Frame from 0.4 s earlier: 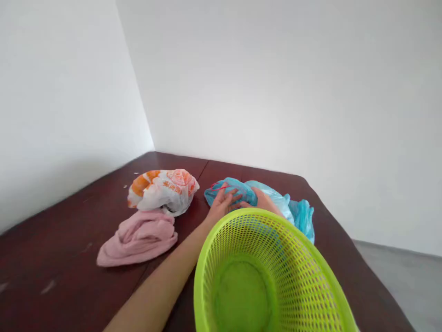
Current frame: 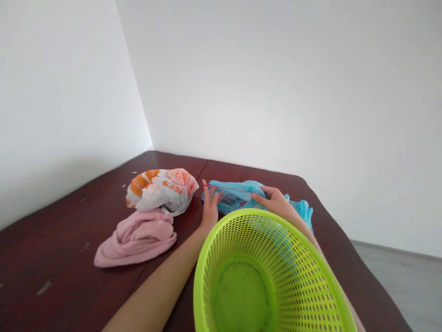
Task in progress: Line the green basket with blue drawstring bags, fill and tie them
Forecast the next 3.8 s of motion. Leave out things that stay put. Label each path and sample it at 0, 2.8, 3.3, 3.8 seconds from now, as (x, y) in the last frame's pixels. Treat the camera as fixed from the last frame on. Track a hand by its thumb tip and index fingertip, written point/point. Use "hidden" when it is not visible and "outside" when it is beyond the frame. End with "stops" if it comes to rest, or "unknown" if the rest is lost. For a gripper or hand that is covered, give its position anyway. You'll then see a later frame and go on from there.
blue drawstring bag: (242, 196) (224, 194) (238, 192) (273, 180)
right hand: (250, 195)/(253, 200) (247, 194)/(250, 199) (276, 177)/(274, 187) (329, 182)/(321, 187)

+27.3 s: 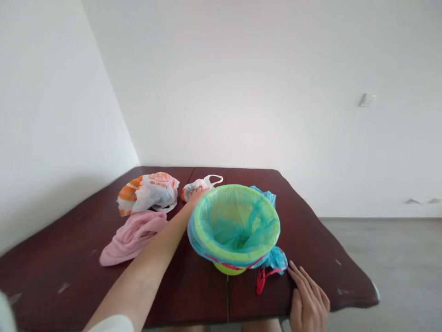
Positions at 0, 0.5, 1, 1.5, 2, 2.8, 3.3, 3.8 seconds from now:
blue drawstring bag: (235, 226) (235, 226) (235, 226) (235, 226) (235, 226) (234, 225) (237, 227) (245, 234)
small white and orange plastic bag: (198, 189) (211, 194) (239, 204) (245, 231) (235, 238) (239, 236) stops
right hand: (295, 289)/(288, 269) (296, 289)/(288, 270) (296, 289)/(288, 270) (296, 289)/(288, 270) (296, 289)/(289, 270) (280, 274)/(277, 264) (265, 261)/(262, 262) (287, 238)/(287, 241)

